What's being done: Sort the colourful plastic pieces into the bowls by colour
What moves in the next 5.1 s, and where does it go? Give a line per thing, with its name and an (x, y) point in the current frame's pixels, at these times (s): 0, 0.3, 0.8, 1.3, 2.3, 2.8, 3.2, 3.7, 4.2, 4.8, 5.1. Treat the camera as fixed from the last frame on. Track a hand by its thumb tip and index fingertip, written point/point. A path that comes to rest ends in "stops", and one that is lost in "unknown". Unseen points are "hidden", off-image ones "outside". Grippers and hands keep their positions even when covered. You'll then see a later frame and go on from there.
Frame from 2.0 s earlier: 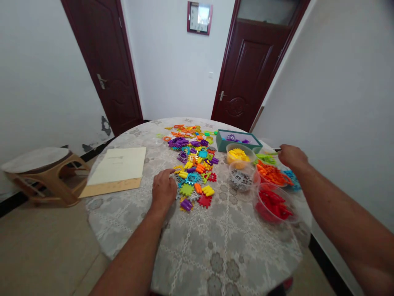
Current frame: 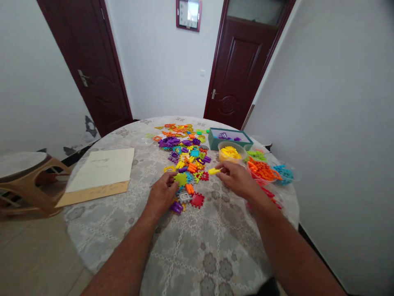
yellow ridged block: (214, 171) (235, 146) hidden hidden hidden hidden hidden hidden hidden hidden hidden
solid green toothed square: (180, 178) (186, 181) (192, 190) (211, 194) hidden hidden hidden hidden hidden hidden hidden
red toothed square: (198, 200) (198, 200) (198, 200) (198, 200) (197, 201) (203, 203) (205, 180) (208, 188) (260, 186) hidden hidden
red gear piece: (204, 176) (204, 176) (204, 176) (204, 176) (204, 176) (204, 176) (206, 176) (210, 185) (261, 182) hidden hidden
left hand: (179, 183)/(179, 174) (181, 183)/(183, 176) (192, 188)/(190, 178) (186, 181)/(184, 178) (170, 182)/(171, 176) (173, 184)/(173, 178) stops
right hand: (219, 172)/(217, 169) (237, 149)/(235, 143) (198, 187)/(194, 187) (220, 191)/(218, 191) (202, 199)/(200, 193) (206, 200)/(204, 193) (207, 181)/(203, 173) (213, 191)/(213, 191) (264, 181)/(261, 179) (280, 180)/(275, 179) (222, 196)/(215, 190)

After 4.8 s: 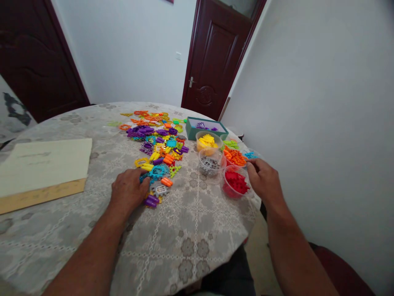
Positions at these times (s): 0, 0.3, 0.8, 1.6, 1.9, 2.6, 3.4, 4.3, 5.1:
green lattice gear: (174, 171) (174, 171) (177, 173) (176, 174) (166, 177) (164, 175) (235, 137) hidden hidden
orange ridged block: (167, 182) (167, 182) (167, 182) (167, 182) (167, 182) (167, 182) (167, 182) (168, 183) (235, 147)
left hand: (148, 178)/(146, 173) (148, 179)/(147, 174) (146, 179)/(147, 174) (154, 180)/(156, 173) (159, 178)/(161, 170) (159, 176)/(158, 172) (146, 171)/(147, 169) (138, 170)/(141, 168) (139, 170)/(140, 168)
right hand: (249, 165)/(245, 165) (198, 185)/(191, 179) (179, 178)/(176, 168) (176, 172)/(174, 169) (170, 179)/(168, 175) (168, 178)/(166, 175) (241, 138)/(238, 137) (170, 186)/(165, 182) (234, 146)/(233, 145)

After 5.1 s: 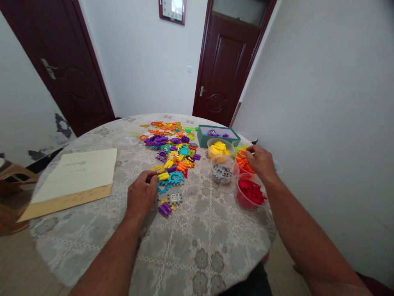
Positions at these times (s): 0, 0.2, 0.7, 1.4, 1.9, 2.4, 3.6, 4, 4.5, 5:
grey lattice square: (175, 198) (175, 198) (175, 198) (180, 190) (184, 189) (183, 190) (220, 168) hidden hidden hidden
purple ridged block: (164, 210) (164, 210) (164, 210) (164, 210) (164, 210) (164, 210) (166, 209) (161, 209) (173, 205) (190, 194)
left hand: (155, 177)/(156, 175) (155, 177)/(157, 175) (155, 178)/(157, 176) (149, 189)/(151, 181) (153, 206)/(157, 196) (166, 198)/(164, 199) (171, 214)/(167, 201) (168, 214)/(166, 201) (178, 211)/(177, 188) (169, 215)/(167, 201)
right hand: (246, 152)/(246, 151) (246, 155)/(246, 155) (219, 175)/(214, 172) (186, 188)/(183, 192) (188, 185)/(185, 183) (187, 192)/(183, 188) (223, 168)/(218, 162) (197, 188)/(188, 185) (179, 208)/(173, 196) (192, 196)/(188, 195)

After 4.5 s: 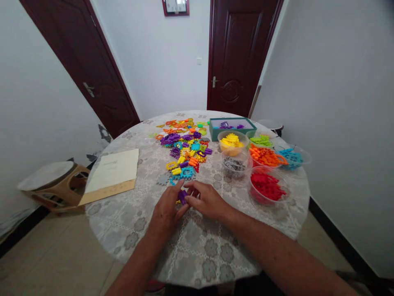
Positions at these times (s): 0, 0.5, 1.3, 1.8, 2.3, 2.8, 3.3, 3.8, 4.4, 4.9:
purple ridged block: (182, 197) (199, 187) (203, 177) (206, 177) (216, 146) hidden hidden hidden hidden hidden
yellow lattice gear: (179, 201) (181, 198) (192, 173) (190, 176) (190, 176) (192, 176) (224, 130) hidden hidden hidden
left hand: (187, 202)/(185, 182) (181, 205)/(180, 193) (190, 168)/(194, 169) (190, 174)/(192, 177) (189, 176)/(192, 179) (194, 178)/(197, 180) (188, 176)/(190, 180) (166, 171)/(169, 167) (168, 174)/(170, 167) (167, 175)/(169, 167)
right hand: (188, 199)/(182, 189) (201, 189)/(198, 188) (201, 176)/(199, 172) (201, 179)/(199, 177) (219, 150)/(215, 145) (200, 174)/(198, 173) (231, 134)/(228, 134) (214, 156)/(208, 155) (205, 182)/(198, 180) (203, 183)/(197, 183)

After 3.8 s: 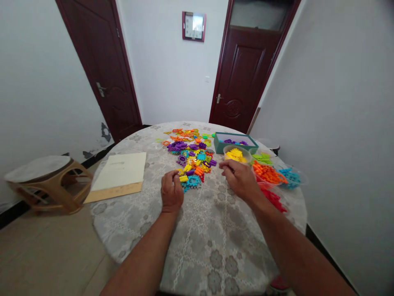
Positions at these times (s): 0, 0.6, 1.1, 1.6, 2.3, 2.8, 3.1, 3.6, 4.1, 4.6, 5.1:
blue toothed square: (195, 181) (195, 181) (195, 181) (195, 181) (195, 181) (195, 181) (195, 181) (195, 181) (206, 183) (211, 180) (208, 185)
yellow ridged block: (183, 178) (183, 178) (183, 178) (183, 178) (183, 178) (183, 178) (190, 182) (202, 199) stops
yellow toothed ring: (179, 173) (179, 173) (179, 173) (179, 173) (179, 173) (179, 173) (184, 176) (194, 189) stops
blue toothed ring: (185, 188) (185, 188) (185, 188) (185, 188) (185, 188) (185, 188) (188, 191) (197, 198) (194, 201) stops
left hand: (177, 177)/(180, 174) (177, 180)/(179, 174) (175, 181)/(177, 174) (176, 181)/(178, 173) (176, 180)/(180, 173) (179, 181)/(182, 177) (185, 185)/(187, 184) (194, 197)/(196, 195) (194, 200)/(197, 194) (195, 197)/(195, 192) (196, 196)/(195, 187)
right hand: (226, 168)/(219, 166) (211, 192)/(205, 189) (208, 193)/(203, 193) (209, 193)/(203, 193) (208, 195)/(203, 197) (208, 196)/(203, 196) (209, 194)/(203, 194) (214, 191)/(209, 181) (211, 192)/(208, 187) (212, 186)/(214, 188) (209, 188)/(210, 192)

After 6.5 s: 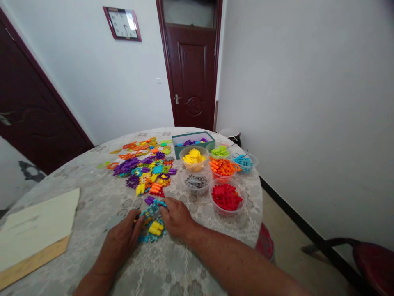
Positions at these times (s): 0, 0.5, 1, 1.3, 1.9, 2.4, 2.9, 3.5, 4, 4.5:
blue toothed square: (160, 203) (224, 158) (237, 158) (237, 158) (237, 158) (240, 158) (241, 159) hidden hidden hidden
blue round gear: (150, 212) (145, 216) (145, 214) (140, 216) (138, 215) (141, 214) (139, 213) (147, 231) (238, 158) (243, 159)
yellow toothed ring: hidden hidden hidden hidden (133, 226) (133, 226) (133, 226) (133, 226) (133, 226) (139, 220)
left hand: (143, 218)/(142, 218) (140, 214)/(136, 221) (140, 211)/(140, 221) (135, 212)/(136, 219) (133, 211)/(135, 217) (136, 210)/(137, 216) (134, 212)/(135, 217) (141, 228)/(143, 233) (138, 216)/(139, 213) (143, 223)/(145, 211)
right hand: (161, 209)/(159, 208) (228, 160)/(221, 155) (243, 152)/(240, 149) (215, 172)/(211, 169) (243, 153)/(234, 148) (243, 161)/(244, 158) (243, 153)/(242, 149) (153, 228)/(149, 222) (239, 154)/(239, 152) (248, 155)/(246, 154)

